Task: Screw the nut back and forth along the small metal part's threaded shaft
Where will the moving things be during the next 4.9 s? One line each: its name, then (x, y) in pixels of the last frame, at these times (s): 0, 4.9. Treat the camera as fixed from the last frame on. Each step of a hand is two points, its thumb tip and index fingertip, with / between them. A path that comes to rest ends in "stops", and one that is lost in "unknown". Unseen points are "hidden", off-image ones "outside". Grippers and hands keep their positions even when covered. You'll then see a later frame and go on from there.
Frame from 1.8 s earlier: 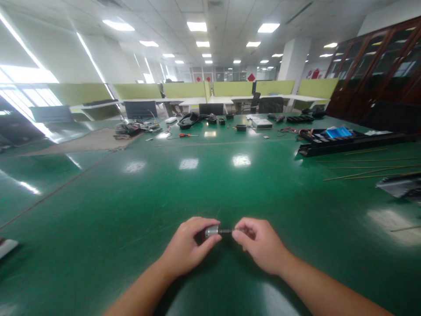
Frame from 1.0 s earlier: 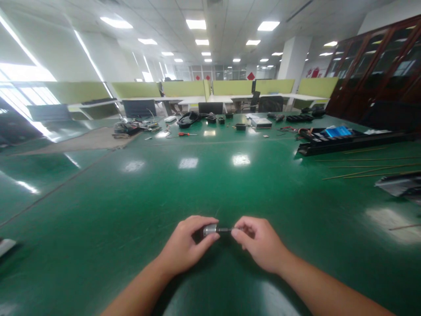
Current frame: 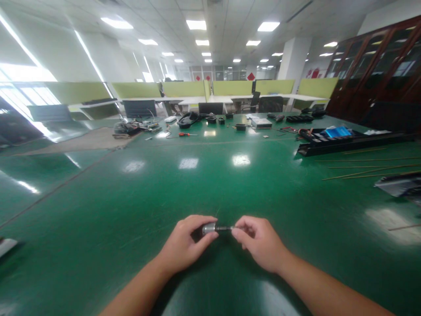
left hand: (215, 234)/(217, 223) (136, 225)/(128, 213)
right hand: (233, 231)/(234, 237) (222, 271)/(218, 259)

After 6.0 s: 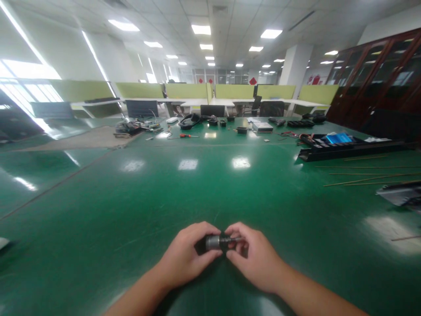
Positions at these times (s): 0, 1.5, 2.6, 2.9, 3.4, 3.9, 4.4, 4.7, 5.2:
right hand: (231, 256)/(225, 239) (228, 253)/(222, 252) (227, 253)/(224, 253) (227, 252)/(224, 253) (228, 251)/(225, 253) (229, 248)/(226, 249) stops

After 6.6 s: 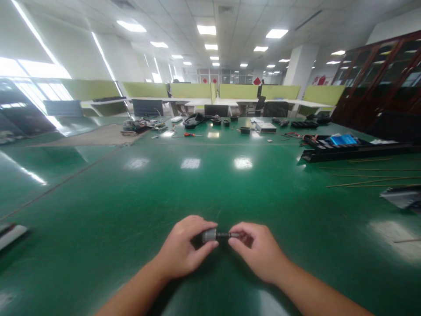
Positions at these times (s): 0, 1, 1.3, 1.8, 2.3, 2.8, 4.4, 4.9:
right hand: (232, 241)/(228, 240) (233, 240)/(229, 239) (233, 239)/(230, 240) (233, 238)/(229, 238) (233, 238)/(230, 238) (233, 238)/(230, 237) (224, 247)/(223, 245) (224, 247)/(223, 246)

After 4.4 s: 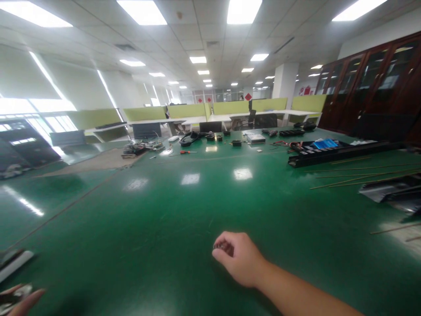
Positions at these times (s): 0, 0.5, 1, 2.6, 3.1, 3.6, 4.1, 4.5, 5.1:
small dark nut: (216, 247) (217, 249) (211, 265) hidden hidden hidden hidden hidden hidden
small dark nut: hidden hidden hidden hidden hidden hidden (212, 231) (217, 238) (219, 240)
right hand: (215, 253)/(214, 253) (214, 254)/(214, 253) (206, 275)/(203, 270) (205, 299)/(202, 283) (205, 300)/(201, 284) (215, 265)/(213, 257) (223, 247)/(224, 232) (224, 251)/(221, 230) (224, 251)/(219, 239)

